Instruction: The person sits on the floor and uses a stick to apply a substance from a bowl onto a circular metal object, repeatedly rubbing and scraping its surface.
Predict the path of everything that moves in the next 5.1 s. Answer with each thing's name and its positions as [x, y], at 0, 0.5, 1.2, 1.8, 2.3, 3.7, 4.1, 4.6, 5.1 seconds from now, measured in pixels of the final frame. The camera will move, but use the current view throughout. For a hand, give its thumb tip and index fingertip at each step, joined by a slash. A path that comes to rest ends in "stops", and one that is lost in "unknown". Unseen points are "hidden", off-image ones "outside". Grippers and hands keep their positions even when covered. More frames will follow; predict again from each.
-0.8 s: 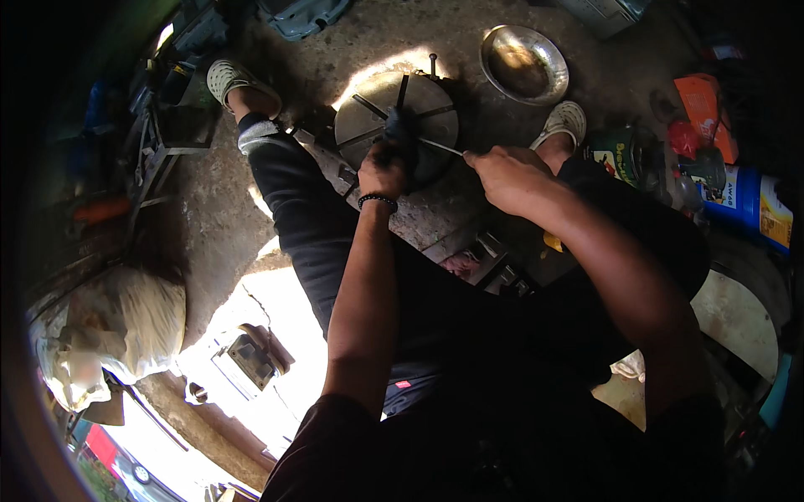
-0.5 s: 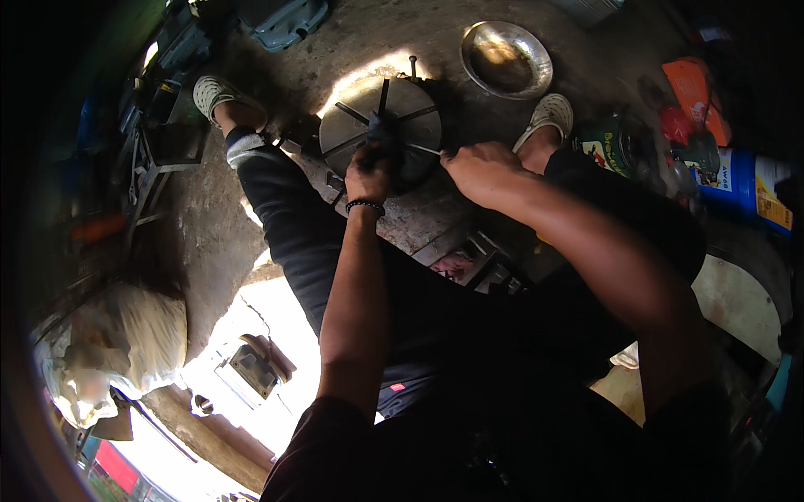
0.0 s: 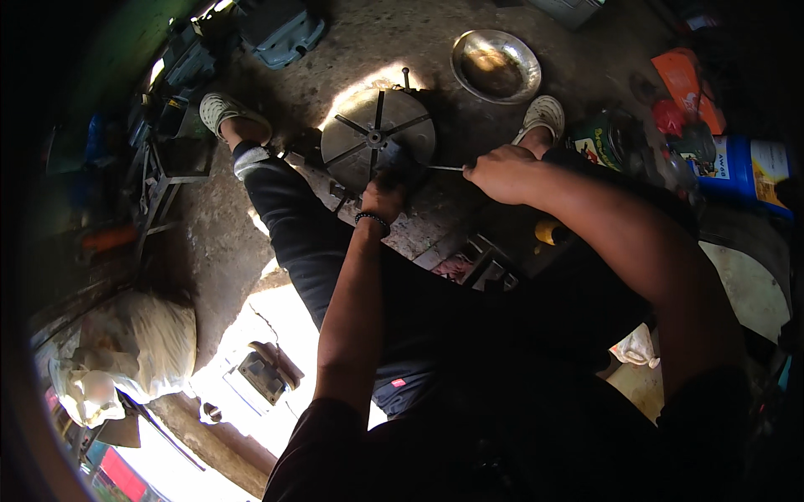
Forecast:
thin metal rod: [457, 169] [505, 187] [507, 132] [549, 36] [449, 21] [450, 84] [440, 91] [436, 107] [446, 97]
dark cloth rag: [397, 168] [428, 204] [427, 198] [445, 172] [442, 192] [416, 154] [415, 152] [409, 148] [436, 147]
left hand: [401, 185]/[398, 174] [441, 207]/[439, 196] [436, 204]/[434, 192] [464, 179]/[449, 166] [453, 202]/[437, 181] [411, 160]/[396, 166] [408, 156]/[396, 164] [409, 152]/[387, 163] [445, 151]/[428, 152]
right hand: [482, 180]/[482, 180] [542, 210]/[521, 192] [528, 154]/[518, 134] [570, 88]/[545, 57] [525, 73]/[501, 52] [494, 63]/[467, 66] [492, 72]/[459, 79] [487, 94]/[452, 98] [495, 86]/[458, 89]

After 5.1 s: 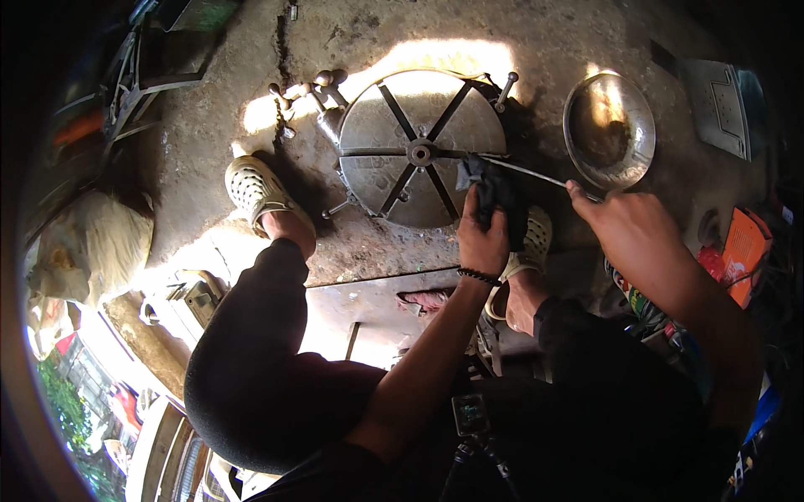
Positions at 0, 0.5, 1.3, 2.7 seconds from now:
thin metal rod: [550, 181] [556, 191] [545, 190] [537, 159]
left hand: [499, 209]/[478, 187] [499, 215]/[478, 187] [484, 202]/[468, 178] [494, 199]/[476, 175]
right hand: [613, 224]/[572, 184] [624, 242]/[588, 199] [594, 241]/[566, 196] [618, 179]/[574, 160]

